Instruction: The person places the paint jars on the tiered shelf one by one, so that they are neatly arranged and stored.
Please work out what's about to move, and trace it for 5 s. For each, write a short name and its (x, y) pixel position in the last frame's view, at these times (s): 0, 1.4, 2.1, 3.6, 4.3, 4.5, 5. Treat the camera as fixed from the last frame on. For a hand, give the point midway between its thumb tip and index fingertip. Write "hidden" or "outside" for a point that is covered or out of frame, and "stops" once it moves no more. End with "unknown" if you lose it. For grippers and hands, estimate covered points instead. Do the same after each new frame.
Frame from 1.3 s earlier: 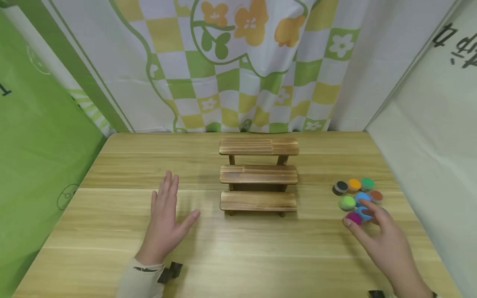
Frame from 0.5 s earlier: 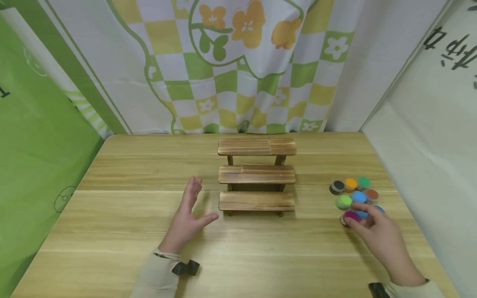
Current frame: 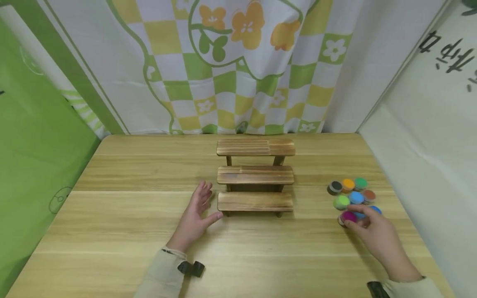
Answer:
magenta paint jar: (347, 219) (340, 218) (330, 211) (310, 194) (298, 182) (295, 180) (287, 173)
left hand: (217, 195) (228, 201) stops
right hand: (348, 214) (342, 217) (332, 210) (312, 193) (300, 182) (297, 179) (289, 172)

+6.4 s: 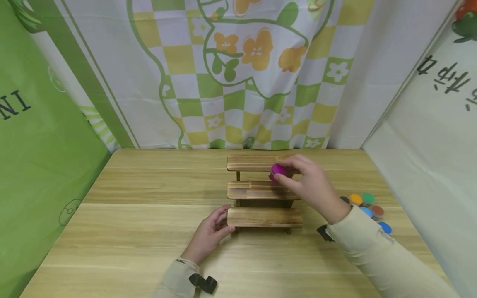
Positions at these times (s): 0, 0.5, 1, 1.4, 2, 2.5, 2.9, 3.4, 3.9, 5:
magenta paint jar: (277, 172) (272, 166) (268, 164) (265, 162) (258, 159) (252, 159) (247, 157) (242, 156) stops
right hand: (279, 172) (273, 167) (269, 165) (266, 163) (259, 161) (254, 159) (248, 159) (244, 156) (249, 156) (270, 163)

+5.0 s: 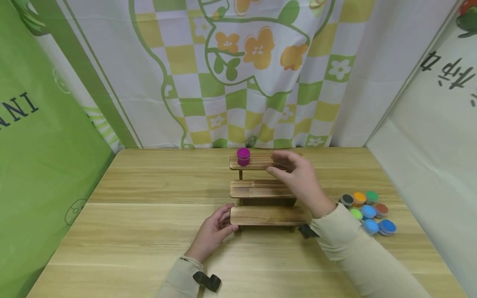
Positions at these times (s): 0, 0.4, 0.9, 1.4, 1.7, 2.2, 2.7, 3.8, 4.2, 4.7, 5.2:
right hand: (272, 162) (278, 166) (291, 173) (309, 179) (314, 188) (321, 198) (337, 205) (364, 213) (369, 211) (380, 212) (383, 214)

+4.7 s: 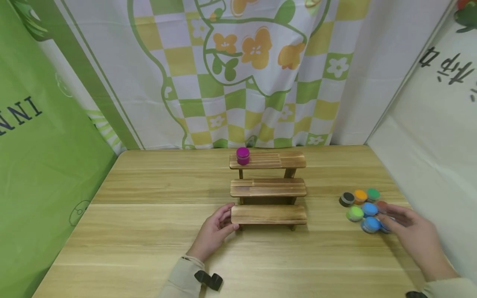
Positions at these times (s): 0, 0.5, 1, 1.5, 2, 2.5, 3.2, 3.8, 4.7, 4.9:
blue paint jar: (387, 225) (387, 225) (389, 225) (389, 224) (390, 225) (394, 221) (383, 211) (370, 205) (351, 190) (348, 188)
right hand: (381, 209) (384, 212) (386, 216) (386, 216) (388, 217) (393, 214) (378, 205) (369, 200) (352, 184) (349, 182)

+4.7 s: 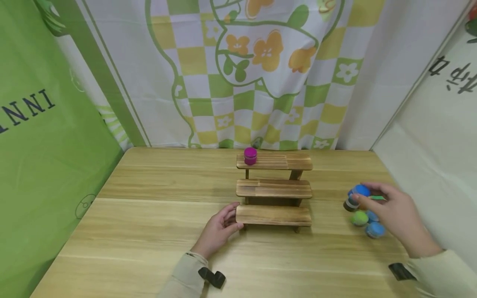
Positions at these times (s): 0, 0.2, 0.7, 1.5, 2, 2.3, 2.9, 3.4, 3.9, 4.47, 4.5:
blue paint jar: (359, 193) (356, 190) (344, 183) (331, 175) (326, 171) (320, 169) (308, 165) (307, 163) (301, 160) (294, 158) (293, 158)
right hand: (358, 188) (355, 186) (343, 180) (329, 172) (324, 168) (318, 167) (306, 164) (304, 162) (299, 159) (291, 158) (291, 158)

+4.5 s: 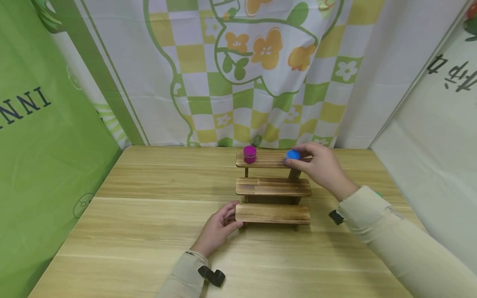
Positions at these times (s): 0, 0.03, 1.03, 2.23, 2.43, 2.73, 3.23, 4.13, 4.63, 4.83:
blue paint jar: (293, 156) (292, 156) (279, 156) (274, 154) stops
right hand: (291, 157) (290, 157) (279, 154) (274, 152) (274, 152) (278, 153) (287, 156) (294, 166) (304, 172) (305, 175)

